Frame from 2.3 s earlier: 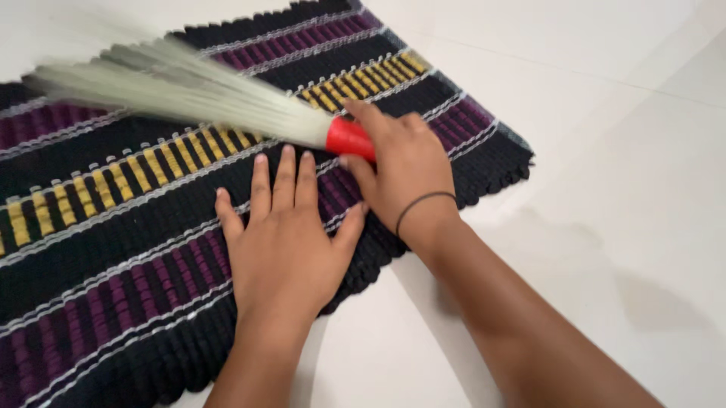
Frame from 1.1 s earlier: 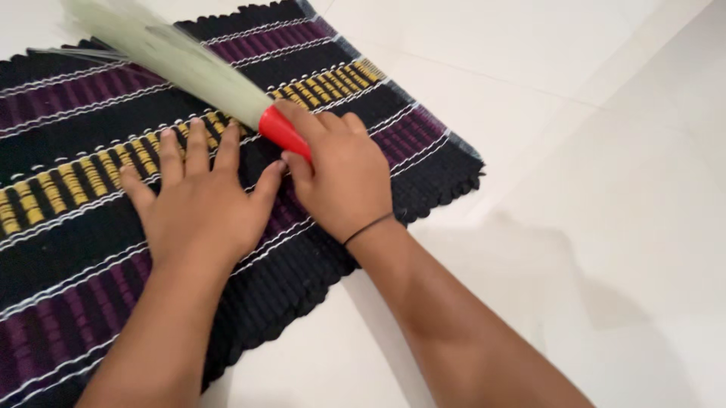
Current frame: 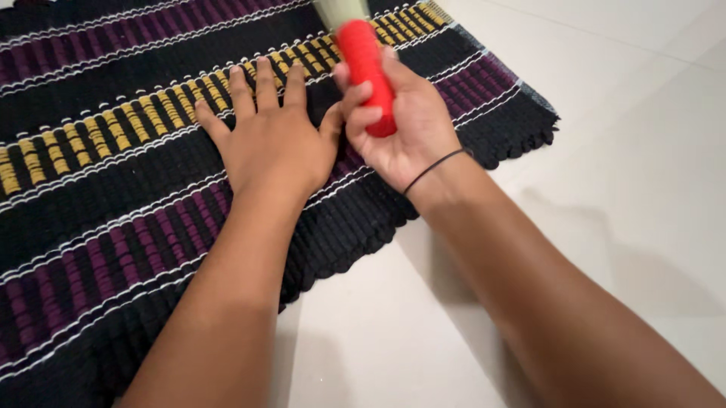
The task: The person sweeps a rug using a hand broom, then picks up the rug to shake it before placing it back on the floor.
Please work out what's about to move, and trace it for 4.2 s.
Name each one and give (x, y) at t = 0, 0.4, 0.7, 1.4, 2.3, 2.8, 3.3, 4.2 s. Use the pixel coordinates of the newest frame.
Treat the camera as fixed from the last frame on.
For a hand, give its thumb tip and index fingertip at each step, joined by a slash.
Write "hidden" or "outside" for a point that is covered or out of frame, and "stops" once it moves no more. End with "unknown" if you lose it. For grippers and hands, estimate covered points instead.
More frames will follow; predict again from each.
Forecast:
hand broom with red handle: (346, 17) (323, 5) (415, 14) (359, 26) (181, 35) outside (162, 45) outside
left hand: (349, 103)/(294, 64) (350, 115)/(300, 62) (346, 112)/(298, 62) (344, 117)/(300, 65) (353, 119)/(306, 62) (362, 129)/(310, 71) (358, 128)/(320, 67) (355, 119)/(314, 51)
right hand: (391, 47)/(359, 46) (362, 36)/(326, 58) (407, 53)/(393, 58) (359, 43)/(357, 25) (292, 96)/(289, 24) (327, 60)/(335, 5) (288, 98)/(279, 33) (318, 36)/outside

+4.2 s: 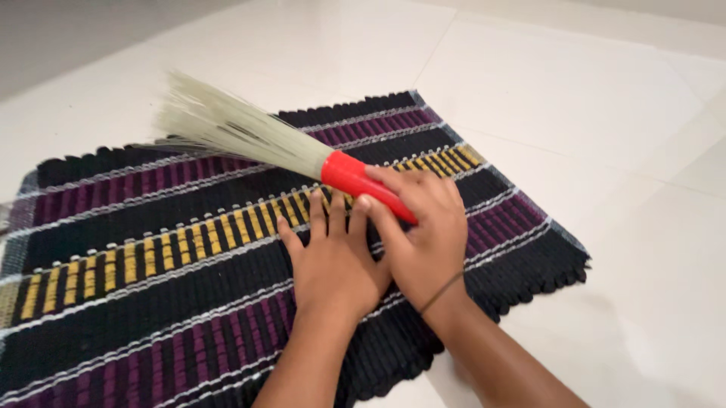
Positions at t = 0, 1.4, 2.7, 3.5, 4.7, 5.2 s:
hand broom with red handle: (289, 147) (268, 172) (231, 256) (252, 251) (261, 209) (305, 181)
left hand: (388, 245)/(357, 190) (356, 264)/(332, 231) (317, 312)/(318, 326) (276, 303)/(263, 279) (277, 303)/(222, 275) (266, 321)/(212, 290)
right hand: (367, 200)/(371, 167) (360, 220)/(361, 200) (344, 267)/(329, 227) (362, 260)/(358, 218) (348, 242)/(347, 202) (370, 230)/(380, 195)

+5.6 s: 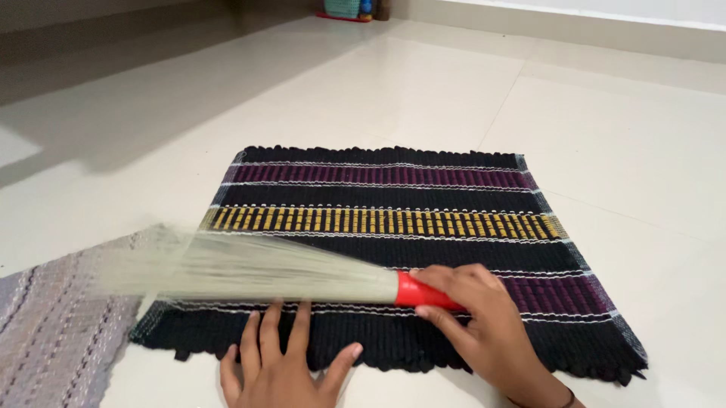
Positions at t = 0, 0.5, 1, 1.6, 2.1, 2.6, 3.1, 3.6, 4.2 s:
hand broom with red handle: (312, 278) (351, 262) (358, 249) (415, 220) (377, 242) (317, 302) (398, 233) (365, 218) (352, 275)
left hand: (354, 349)/(302, 299) (348, 352)/(299, 310) (350, 342)/(311, 301) (363, 351)/(311, 301) (362, 357)/(308, 303) (364, 360)/(307, 309) (365, 356)/(310, 309) (366, 354)/(315, 306) (360, 348)/(319, 312)
right hand: (424, 312)/(423, 271) (430, 303)/(429, 265) (425, 303)/(430, 263) (473, 276)/(482, 244) (459, 293)/(464, 257) (416, 348)/(400, 303) (436, 308)/(442, 263) (457, 296)/(456, 257) (456, 314)/(446, 286)

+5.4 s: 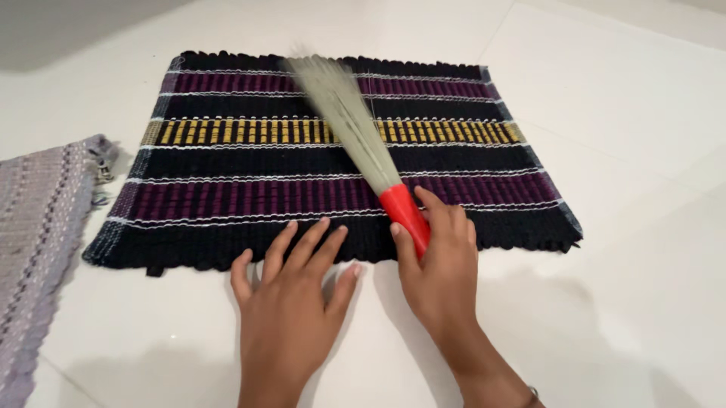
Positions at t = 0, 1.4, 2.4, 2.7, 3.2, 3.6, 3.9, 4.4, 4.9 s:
hand broom with red handle: (369, 156) (474, 155) (377, 182) (454, 165) (456, 173) (463, 173) (466, 183) stops
left hand: (360, 269)/(344, 230) (407, 229)/(367, 181) (393, 230)/(365, 182) (405, 226)/(354, 176) (404, 230)/(368, 184) (395, 224)/(386, 190) (381, 212)/(372, 181) (383, 221)/(370, 180) (381, 223)/(371, 180)
right hand: (399, 227)/(420, 193) (474, 218)/(500, 191) (407, 246)/(406, 199) (454, 227)/(475, 185) (472, 220)/(444, 202) (432, 228)/(440, 207) (438, 228)/(443, 209) (435, 233)/(429, 208) (424, 231)/(424, 206)

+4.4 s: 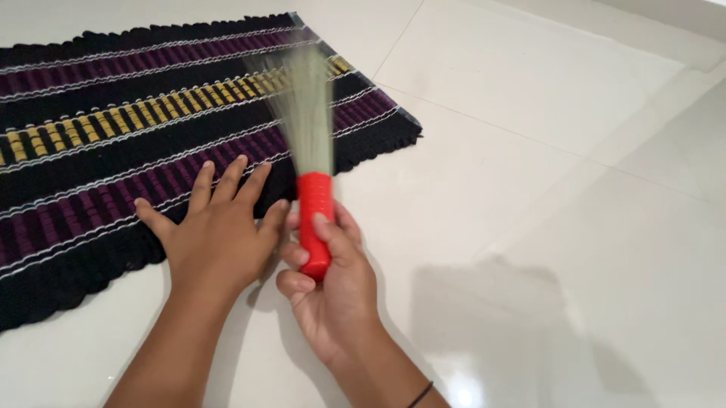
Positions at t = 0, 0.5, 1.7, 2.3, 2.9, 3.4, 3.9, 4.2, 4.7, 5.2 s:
hand broom with red handle: (311, 156) (297, 153) (233, 136) (285, 128) (398, 128) (483, 178) stops
black rug with purple and yellow stripes: (165, 113) (165, 113) (165, 113) (165, 113) (165, 113) (173, 151) (167, 147) (163, 167) (156, 149) (156, 149)
left hand: (278, 212)/(262, 167) (278, 214)/(263, 167) (277, 207)/(247, 170) (278, 204)/(242, 162) (268, 195)/(251, 174) (300, 220)/(270, 240) (312, 223)/(304, 201) (369, 196)/(360, 193) (391, 200)/(416, 196) (406, 219)/(423, 217)
right hand: (322, 217)/(322, 191) (303, 216)/(313, 188) (301, 242)/(302, 188) (326, 231)/(314, 186) (362, 221)/(381, 175) (318, 231)/(319, 184) (357, 229)/(356, 167) (355, 226)/(387, 183) (381, 235)/(411, 167) (404, 232)/(445, 191)

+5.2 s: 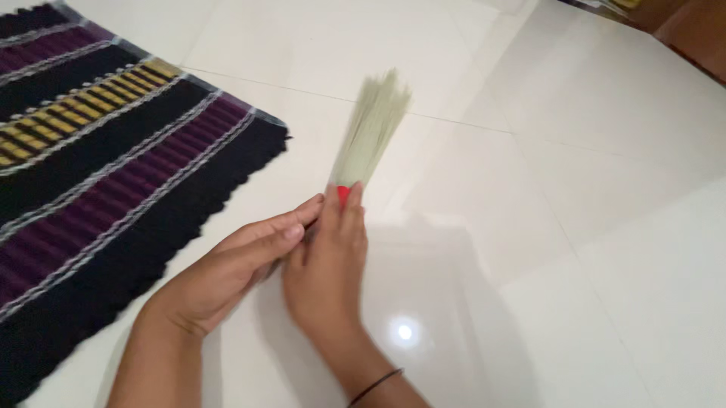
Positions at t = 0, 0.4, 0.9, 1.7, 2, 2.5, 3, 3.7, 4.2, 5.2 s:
black rug with purple and yellow stripes: (34, 142) (34, 142) (34, 142) (34, 142) (34, 142) (34, 142) outside hidden hidden hidden
left hand: (297, 222)/(320, 211) (342, 243)/(323, 201) (295, 213)/(301, 185) (186, 247)/(122, 173) (163, 253)/(130, 197) (128, 220)/(116, 186) (119, 226)/(92, 195) unknown
right hand: (301, 232)/(337, 181) (297, 229)/(339, 185) (286, 238)/(309, 185) (189, 283)/(191, 213) (160, 272)/(96, 197) (159, 260)/(132, 203) (136, 231)/(118, 199) outside unknown

